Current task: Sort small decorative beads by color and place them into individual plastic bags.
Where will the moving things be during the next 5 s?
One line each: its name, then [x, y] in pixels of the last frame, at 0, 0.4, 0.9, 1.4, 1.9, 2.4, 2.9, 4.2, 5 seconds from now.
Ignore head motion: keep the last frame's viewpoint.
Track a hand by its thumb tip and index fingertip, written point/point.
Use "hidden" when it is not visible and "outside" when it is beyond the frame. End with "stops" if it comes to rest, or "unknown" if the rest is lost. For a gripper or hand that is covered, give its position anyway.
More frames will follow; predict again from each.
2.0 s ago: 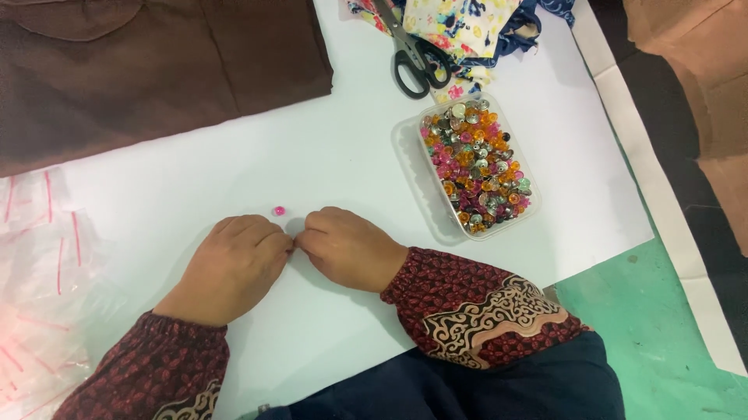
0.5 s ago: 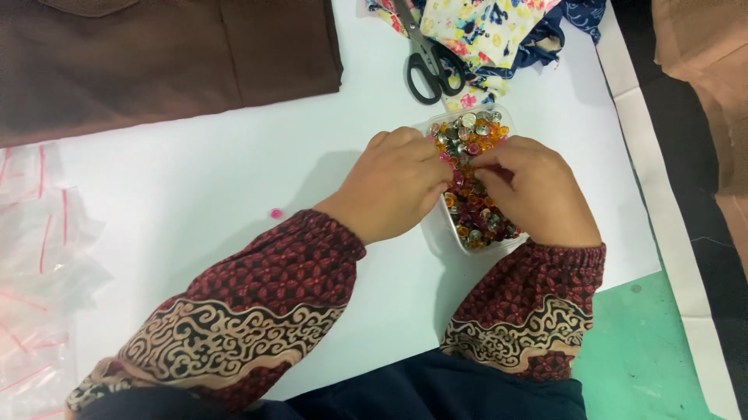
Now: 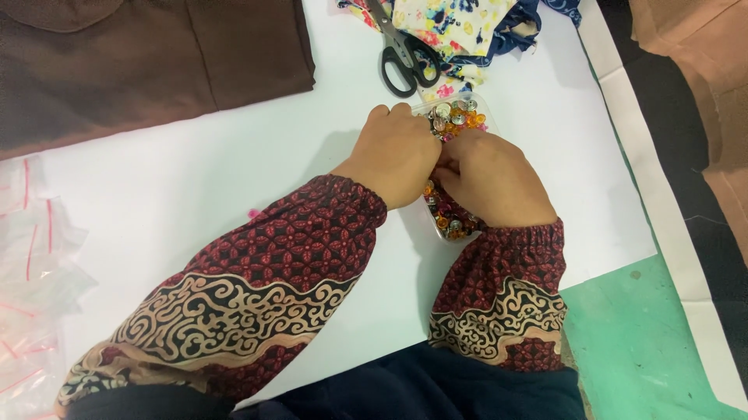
pink bead: hidden hidden hidden hidden [316, 206] [250, 215] stops
pink bead: hidden hidden hidden hidden [257, 199] [237, 232] hidden hidden [240, 230]
pink bead: hidden hidden hidden hidden hidden hidden hidden [411, 159] [266, 228]
left hand: [413, 162]/[413, 168] [409, 163]/[410, 166] [410, 161]/[411, 165] [423, 157]/[420, 156] [245, 201]/[245, 198] [225, 232]/[225, 229] [298, 210]/[298, 194] [348, 169]/[357, 169] [218, 226]/[223, 224]
right hand: [442, 173]/[438, 164] [446, 167]/[444, 159] [446, 167]/[445, 158] [450, 159]/[450, 148] [312, 208]/[300, 204] [258, 232]/[259, 227] [402, 179]/[397, 168] [402, 160]/[401, 149] [263, 234]/[257, 226]

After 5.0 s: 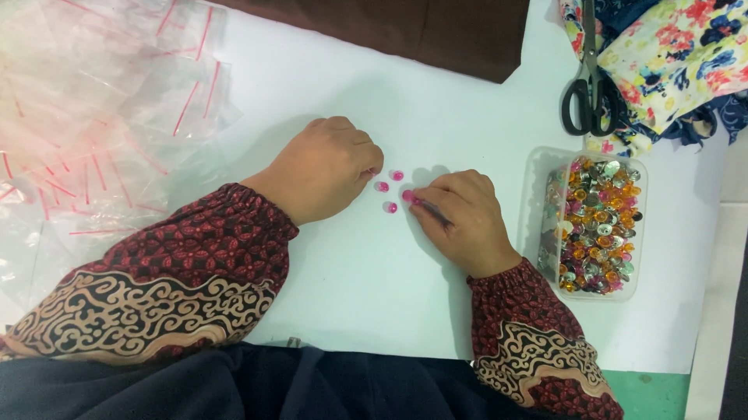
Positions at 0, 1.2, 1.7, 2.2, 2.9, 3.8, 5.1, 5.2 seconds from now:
pink bead: hidden hidden hidden hidden [422, 170] [368, 198] hidden hidden
pink bead: hidden hidden hidden hidden [510, 204] [417, 197] hidden hidden
left hand: [364, 171]/[367, 171] [574, 195]/[570, 196] [571, 191]/[569, 198] [578, 195]/[574, 201] [420, 178]/[425, 177] [375, 208]/[376, 191] [565, 152]/[565, 173] [564, 153]/[568, 172]
right hand: [413, 202]/[413, 193] [591, 220]/[592, 206] [595, 210]/[600, 229] [615, 211]/[615, 200] [522, 212]/[525, 204] [420, 199]/[418, 193] [587, 237]/[579, 238] [589, 237]/[580, 237]

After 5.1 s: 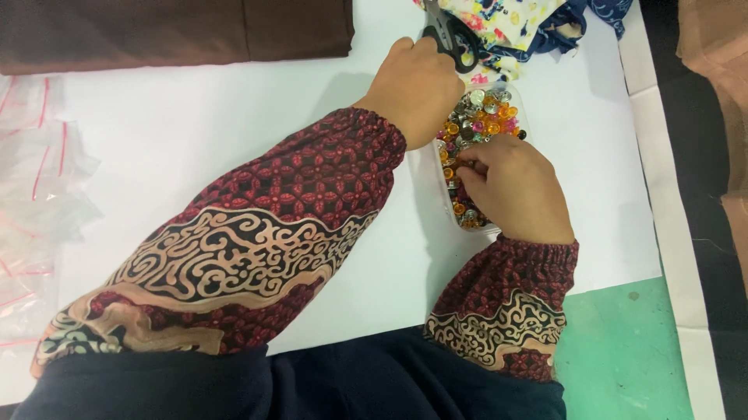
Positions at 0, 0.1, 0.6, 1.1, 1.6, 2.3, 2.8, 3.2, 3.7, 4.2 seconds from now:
pink bead: [292, 199] [292, 199] [292, 199] [292, 199] [292, 199] [292, 199] [292, 199] [282, 198] [275, 195] [275, 195]
pink bead: hidden hidden hidden [217, 166] [228, 162] [238, 169] [240, 175] [239, 174] [240, 175] [251, 187]
pink bead: hidden hidden hidden [284, 170] [278, 163] [276, 174] [276, 174] [276, 174] [276, 174] [271, 179]
left hand: [424, 96]/[431, 116] [425, 97]/[435, 114] [403, 100]/[423, 120] [213, 170]/[215, 163] [225, 166]/[228, 160] [213, 173]/[233, 165] [212, 174]/[235, 168] [213, 175]/[236, 168] [214, 175]/[234, 170] [234, 190]/[242, 184]
right hand: [465, 169]/[462, 173] [470, 168]/[465, 171] [472, 162]/[471, 165] [284, 166]/[280, 160] [282, 160]/[277, 156] [299, 205]/[281, 164] [303, 200]/[285, 170] [289, 202]/[284, 179] [277, 157]/[264, 153] [279, 169]/[258, 171]

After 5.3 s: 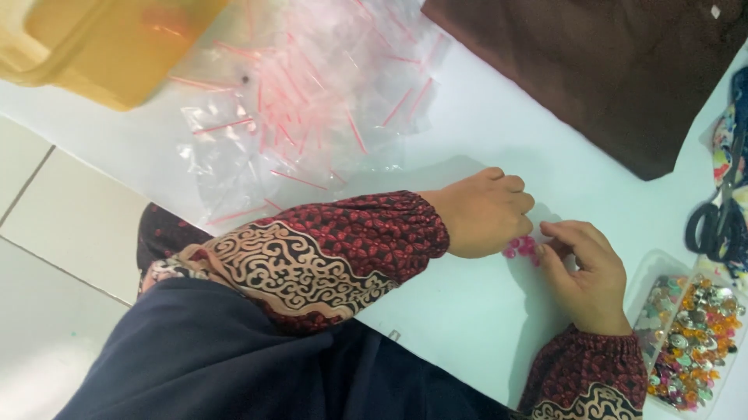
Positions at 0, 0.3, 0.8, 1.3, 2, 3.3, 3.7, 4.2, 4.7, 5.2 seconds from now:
small clear zip bag: hidden hidden hidden hidden outside [722, 228] [739, 191] [737, 171] [747, 174] [743, 158]
left hand: [505, 231]/[500, 238] [487, 184]/[482, 179] [352, 4]/outside [356, 6]/outside [736, 96]/[701, 128] [727, 233]/[742, 207] [705, 187]/[660, 174] [665, 177]/[683, 150] [689, 143]/[652, 148] [664, 115]/[636, 133]
right hand: [542, 246]/[542, 226] [554, 225]/[551, 213] [429, 33]/[421, 24] outside outside outside outside outside outside outside

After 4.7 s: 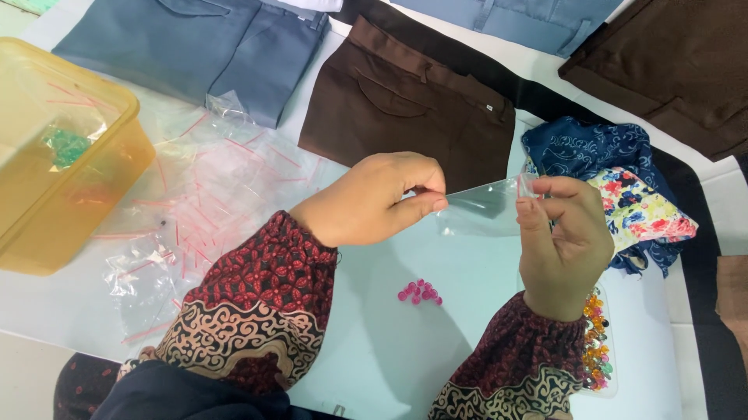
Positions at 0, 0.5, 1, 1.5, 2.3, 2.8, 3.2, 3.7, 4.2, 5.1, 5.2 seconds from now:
small clear zip bag: [482, 208] [483, 198] [495, 199] [465, 210] [413, 263] [416, 266] [418, 269] [403, 263] [409, 274] stops
left hand: [442, 199]/[428, 206] [433, 186]/[424, 199] [449, 199]/[446, 202] [426, 225]/[414, 219] [403, 257]/[404, 255] [429, 275]/[438, 242] [428, 276]/[429, 248] [413, 287]/[413, 240] [411, 294]/[419, 255] [423, 312]/[429, 253] [424, 309]/[425, 252]
right hand: [529, 194]/[522, 219] [527, 186]/[525, 205] [531, 184]/[524, 201] [501, 192]/[503, 217] [419, 269]/[420, 277] [416, 268]/[427, 274] [415, 272]/[424, 272] [446, 300]/[449, 290] [440, 295]/[441, 291] [437, 294]/[436, 288] [428, 300]/[430, 288]

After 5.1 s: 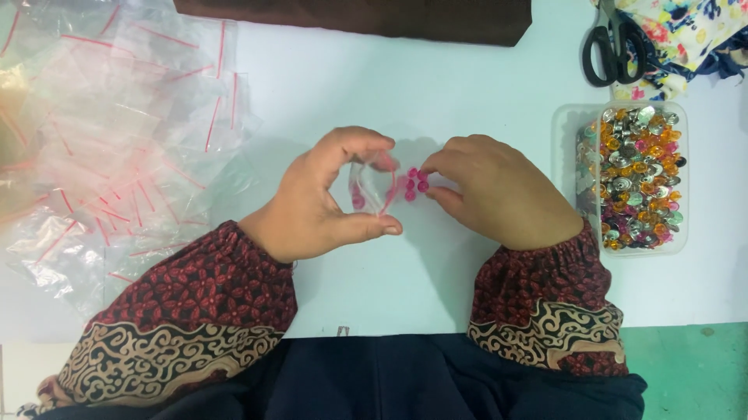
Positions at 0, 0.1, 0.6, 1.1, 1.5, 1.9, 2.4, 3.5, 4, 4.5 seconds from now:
small clear zip bag: [375, 184] [373, 183] [378, 185] [385, 187] [356, 158] [362, 167] [369, 176] [355, 164] [375, 186] [363, 187]
left hand: [398, 232]/[389, 147] [400, 226]/[386, 144] [402, 224]/[394, 151] [405, 232]/[397, 155] [389, 202]/[369, 127] [394, 208]/[377, 132] [395, 221]/[389, 145] [385, 210]/[374, 131] [398, 234]/[398, 158] [391, 237]/[380, 152]
right hand: [427, 190]/[425, 181] [418, 198]/[420, 181] [427, 180]/[435, 189] [417, 195]/[416, 181] [418, 197]/[413, 175] [405, 193]/[422, 197] [426, 166]/[431, 167] [408, 185]/[403, 189] [410, 193]/[411, 189] [394, 191]/[383, 201]

